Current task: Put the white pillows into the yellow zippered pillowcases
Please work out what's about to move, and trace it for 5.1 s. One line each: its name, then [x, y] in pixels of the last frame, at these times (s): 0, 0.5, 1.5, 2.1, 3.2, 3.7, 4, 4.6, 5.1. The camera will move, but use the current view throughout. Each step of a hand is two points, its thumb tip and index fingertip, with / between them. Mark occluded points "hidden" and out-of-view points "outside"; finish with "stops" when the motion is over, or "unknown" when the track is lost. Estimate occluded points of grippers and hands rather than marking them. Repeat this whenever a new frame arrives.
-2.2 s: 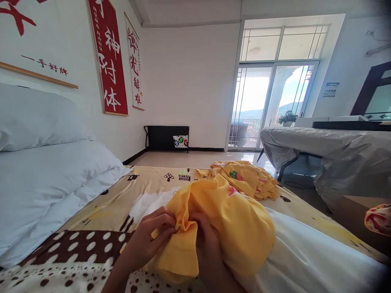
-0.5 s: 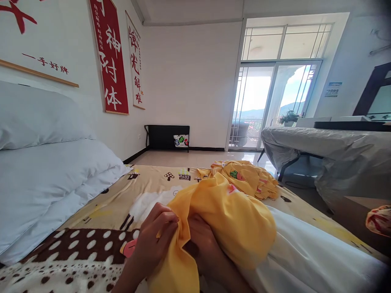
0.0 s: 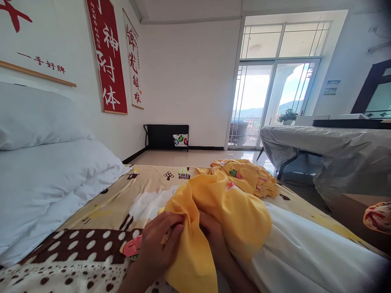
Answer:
yellow printed pillowcase: [213, 215] [213, 213] [210, 205] [208, 201] [228, 228] [231, 223] [231, 226] [225, 219] [227, 217]
left hand: [180, 224]/[184, 224] [180, 231]/[177, 233] [158, 208]/[160, 208] [150, 205]/[146, 197] [176, 233]/[168, 251] [177, 231]/[176, 228] [184, 233]/[182, 246] [160, 213]/[160, 220] [189, 243]/[195, 229]
right hand: [183, 228]/[183, 233] [182, 228]/[187, 231] [190, 219]/[182, 208] [200, 213]/[193, 205] [185, 231]/[171, 226] [189, 247]/[185, 235] [185, 238]/[184, 240] [192, 234]/[190, 239] [195, 225]/[194, 227]

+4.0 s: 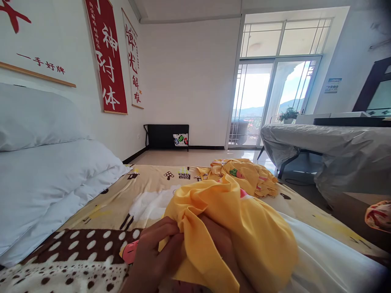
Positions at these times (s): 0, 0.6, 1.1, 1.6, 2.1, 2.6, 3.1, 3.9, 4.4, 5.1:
yellow printed pillowcase: [231, 226] [225, 219] [227, 217] [227, 216] [224, 217] [224, 217] [219, 210] [187, 243] [181, 260] [179, 268]
left hand: [184, 234]/[182, 246] [160, 214]/[159, 221] [189, 244]/[194, 229] [170, 231]/[168, 219] [145, 222]/[144, 227] [158, 250]/[158, 251] [130, 219]/[129, 231] [112, 223]/[132, 196] [137, 231]/[144, 222] [128, 227]/[131, 226]
right hand: [185, 238]/[183, 241] [192, 234]/[190, 239] [195, 225]/[194, 227] [186, 236]/[174, 222] [196, 227]/[186, 223] [198, 228]/[191, 222] [205, 232]/[198, 223] [162, 207]/[157, 210] [147, 216]/[142, 218] [141, 220]/[133, 218]

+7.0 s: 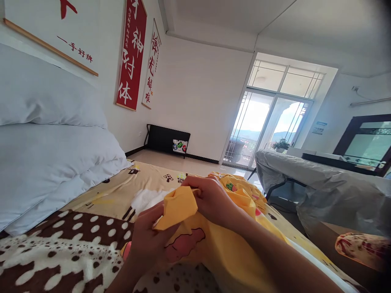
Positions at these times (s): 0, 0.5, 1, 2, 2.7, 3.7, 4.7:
yellow printed pillowcase: [215, 238] [207, 233] [212, 243] [210, 236] [186, 209] [213, 222] [212, 216]
white pillow with dark stripe: [302, 256] [302, 256] [302, 256] [302, 256] [271, 241] [285, 272] [285, 272]
left hand: [177, 215]/[177, 219] [162, 196]/[166, 199] [177, 220]/[174, 214] [153, 197]/[157, 197] [163, 185]/[162, 187] [185, 216]/[181, 216] [182, 228]/[176, 226]
right hand: [188, 194]/[184, 200] [188, 180]/[191, 191] [182, 195]/[180, 202] [252, 270]/[260, 239] [232, 189]/[232, 185] [191, 172]/[184, 174] [190, 161]/[201, 171]

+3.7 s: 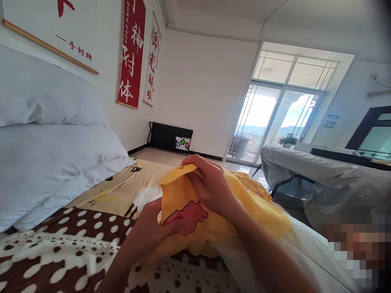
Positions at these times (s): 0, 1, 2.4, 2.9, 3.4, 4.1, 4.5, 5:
left hand: [183, 215]/[178, 215] [179, 227]/[174, 224] [166, 213]/[152, 222] [180, 219]/[186, 225] [177, 205]/[178, 211] [171, 203]/[183, 200] [188, 213]/[184, 219] [186, 212]/[183, 213]
right hand: [187, 170]/[180, 172] [186, 158]/[198, 169] [208, 180]/[208, 177] [217, 181]/[211, 178] [208, 192]/[205, 192] [191, 171]/[190, 172] [182, 180]/[172, 182] [175, 180]/[165, 182]

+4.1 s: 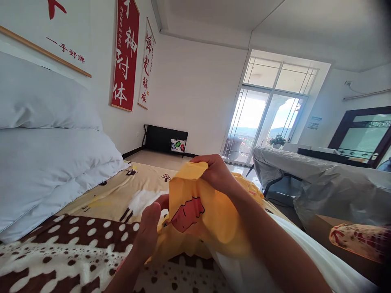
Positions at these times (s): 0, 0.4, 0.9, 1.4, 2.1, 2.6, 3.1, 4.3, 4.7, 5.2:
yellow printed pillowcase: [208, 216] [207, 225] [203, 222] [184, 213] [183, 212] hidden hidden [154, 253] [169, 262] [168, 264]
white pillow with dark stripe: [275, 260] [275, 260] [275, 260] [275, 260] [280, 273] [312, 244] [251, 239] [239, 224] [245, 218] [234, 233]
left hand: [167, 204]/[179, 201] [184, 213]/[180, 220] [181, 213]/[179, 214] [154, 186]/[158, 186] [151, 184]/[149, 189] unknown
right hand: [185, 173]/[185, 174] [177, 182]/[167, 184] [170, 182]/[161, 184] [191, 196]/[189, 167] [299, 290]/[282, 245] [343, 203]/[324, 193] [255, 182]/[248, 182] [218, 247]/[209, 238] [202, 211]/[196, 212] [199, 273]/[198, 272]

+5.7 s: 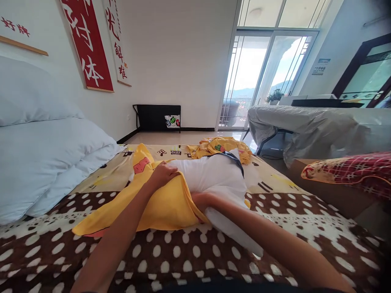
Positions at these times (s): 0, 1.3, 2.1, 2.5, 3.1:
yellow printed pillowcase: [153, 203] [140, 200] [143, 191] [138, 194] [144, 193]
white pillow with dark stripe: [211, 183] [212, 194] [214, 193] [215, 192] [221, 191]
left hand: [179, 172]/[173, 178] [170, 166]/[175, 158] [184, 176]/[186, 176] [172, 184]/[174, 188] [178, 211]/[179, 214]
right hand: [184, 209]/[180, 206] [183, 176]/[177, 166] unknown

